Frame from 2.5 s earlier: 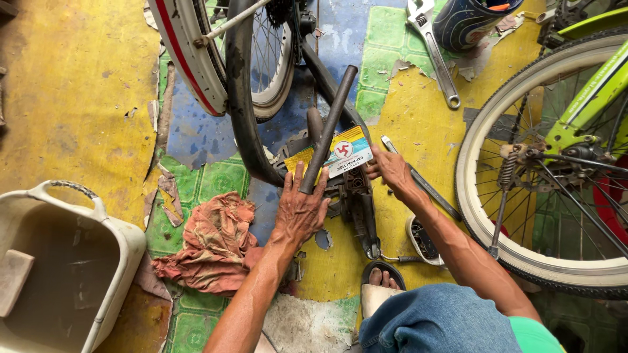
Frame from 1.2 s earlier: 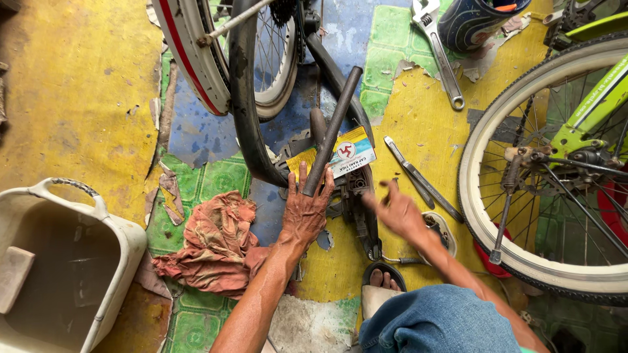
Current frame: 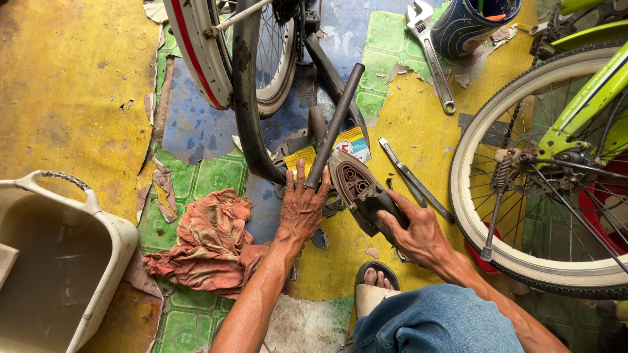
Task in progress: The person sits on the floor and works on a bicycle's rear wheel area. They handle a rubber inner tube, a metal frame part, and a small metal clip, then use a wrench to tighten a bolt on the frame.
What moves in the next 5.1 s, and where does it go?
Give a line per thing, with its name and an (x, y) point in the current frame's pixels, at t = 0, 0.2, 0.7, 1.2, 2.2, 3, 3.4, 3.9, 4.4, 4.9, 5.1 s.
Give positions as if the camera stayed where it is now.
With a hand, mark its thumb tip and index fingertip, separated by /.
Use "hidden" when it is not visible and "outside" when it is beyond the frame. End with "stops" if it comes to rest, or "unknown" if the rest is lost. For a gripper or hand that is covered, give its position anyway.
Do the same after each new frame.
old dark clothes iron: (363, 194) (362, 191) (360, 189) (347, 187) (335, 183) (338, 186) (350, 194) stops
left hand: (311, 199)/(326, 168) (311, 200)/(327, 169) (302, 199)/(317, 173) (301, 196)/(313, 172) (303, 195)/(308, 178) (309, 184)/(311, 149) (309, 170)/(316, 156) (312, 166)/(313, 144) (313, 173)/(309, 151) stops
right hand: (383, 216)/(386, 190) (381, 206)/(383, 186) (374, 209)/(375, 184) (361, 204)/(363, 178) (349, 194)/(350, 174) (348, 198)/(350, 173) (380, 105)/(366, 70) (342, 165)/(314, 151) (329, 127)/(363, 125) (357, 131)/(314, 123) (344, 125)/(304, 123)

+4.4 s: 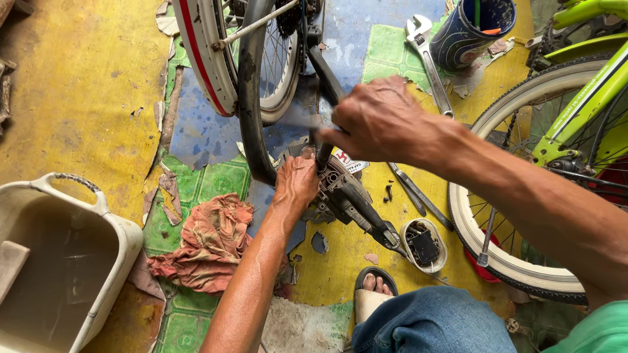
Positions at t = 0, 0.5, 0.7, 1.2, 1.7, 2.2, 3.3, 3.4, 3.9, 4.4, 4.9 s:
dark metal T-handle of a screw press: (332, 124) (324, 130) (325, 131) (329, 130) (324, 135) (332, 132) (330, 134) (329, 133) (332, 136) (328, 138) (326, 144)
right hand: (329, 133)/(361, 132) (355, 138)/(314, 130) (342, 132)/(304, 129) (326, 141)/(369, 138) (347, 142)/(301, 129) (338, 150)/(334, 130) (342, 144)/(334, 129) (343, 140)/(331, 128) (323, 148)/(347, 142) (346, 150)/(318, 144) (341, 150)/(331, 142)

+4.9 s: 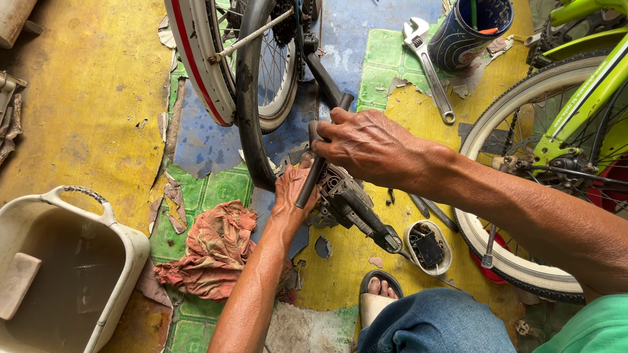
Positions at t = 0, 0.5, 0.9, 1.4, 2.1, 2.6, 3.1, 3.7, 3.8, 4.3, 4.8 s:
left hand: (314, 187)/(320, 165) (315, 189)/(310, 157) (315, 188)/(312, 164) (318, 191)/(312, 162) (312, 180)/(313, 159) (322, 179)/(316, 166) (317, 180)/(311, 166) (321, 178)/(319, 165) (321, 181)/(315, 167) (321, 183)/(312, 171) (319, 183)/(317, 164)
right hand: (339, 156)/(329, 149) (327, 150)/(328, 144) (331, 150)/(333, 145) (317, 152)/(328, 141) (334, 158)/(332, 151) (332, 161)/(331, 154) (340, 161)/(328, 153) (329, 149)/(335, 146) (330, 149)/(332, 146) (327, 150)/(339, 150) (323, 154)/(329, 136)

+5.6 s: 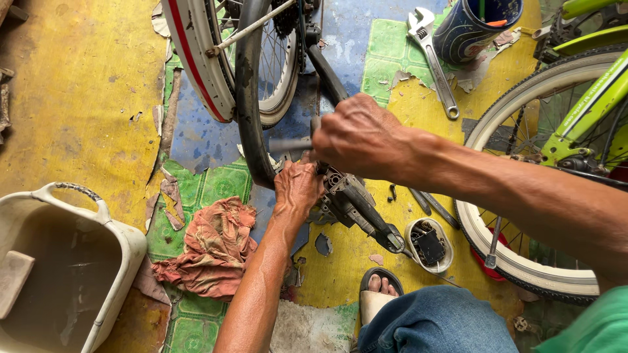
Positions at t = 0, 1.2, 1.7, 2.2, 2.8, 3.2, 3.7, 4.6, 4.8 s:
dark metal T-handle of a screw press: (326, 143) (325, 138) (328, 142) (328, 142) (326, 150) (326, 146) (326, 130) (319, 164) (318, 167)
left hand: (320, 179)/(315, 164) (321, 182)/(316, 162) (322, 179)/(315, 161) (321, 177)/(315, 160) (323, 175)/(314, 166) (306, 164)/(313, 164) (317, 132)/(318, 150) (305, 156)/(304, 181) (307, 157)/(305, 183)
right hand: (320, 149)/(348, 147) (300, 139)/(334, 148) (362, 150)/(312, 146) (376, 170)/(312, 155) (317, 182)/(332, 147) (327, 166)/(356, 133) (321, 125)/(344, 134) (310, 141)/(330, 154) (312, 142)/(325, 148)

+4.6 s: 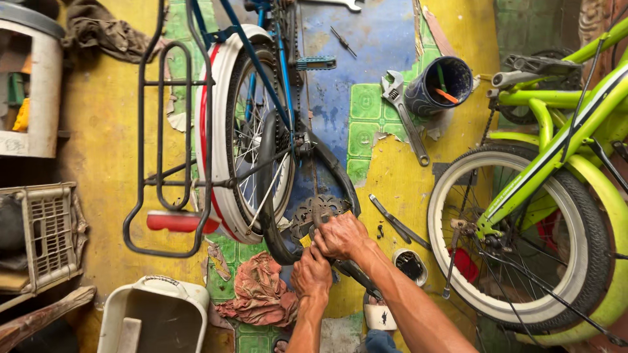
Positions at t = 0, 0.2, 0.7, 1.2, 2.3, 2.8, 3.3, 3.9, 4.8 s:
dark metal T-handle of a screw press: (324, 249) (324, 252) (324, 260) (325, 262) (338, 264) (338, 269) (330, 278) stops
left hand: (314, 245)/(315, 254) (315, 245)/(316, 256) (315, 252)/(316, 259) (314, 253)/(315, 264) (329, 251)/(325, 259) (356, 238)/(360, 233) (326, 276)/(334, 282) (334, 282)/(317, 280) (347, 232)/(342, 257)
right hand: (316, 235)/(331, 238) (318, 236)/(326, 233) (315, 245)/(328, 243) (313, 253)/(327, 251) (342, 252)/(348, 259) (320, 267)/(317, 275) (323, 280)/(329, 273) (331, 293)/(341, 284) (313, 269)/(313, 277)

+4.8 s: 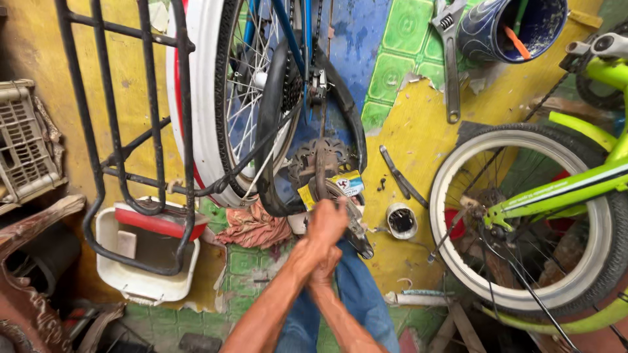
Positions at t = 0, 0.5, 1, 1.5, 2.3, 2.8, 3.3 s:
dark metal T-handle of a screw press: (325, 242) (321, 217) (325, 241) (324, 242) (323, 241) (318, 230) (323, 225)
left hand: (349, 193)/(338, 216) (319, 232)/(327, 239) (328, 240)/(332, 248) (328, 242)/(333, 250) (325, 241)/(307, 233) (331, 228)/(322, 224) (321, 196)/(312, 204)
right hand: (307, 227)/(306, 232) (323, 243)/(325, 218) (338, 246)/(346, 238) (338, 252)/(341, 239) (323, 243)/(330, 238) (307, 241)/(320, 232) (387, 295)/(397, 287)

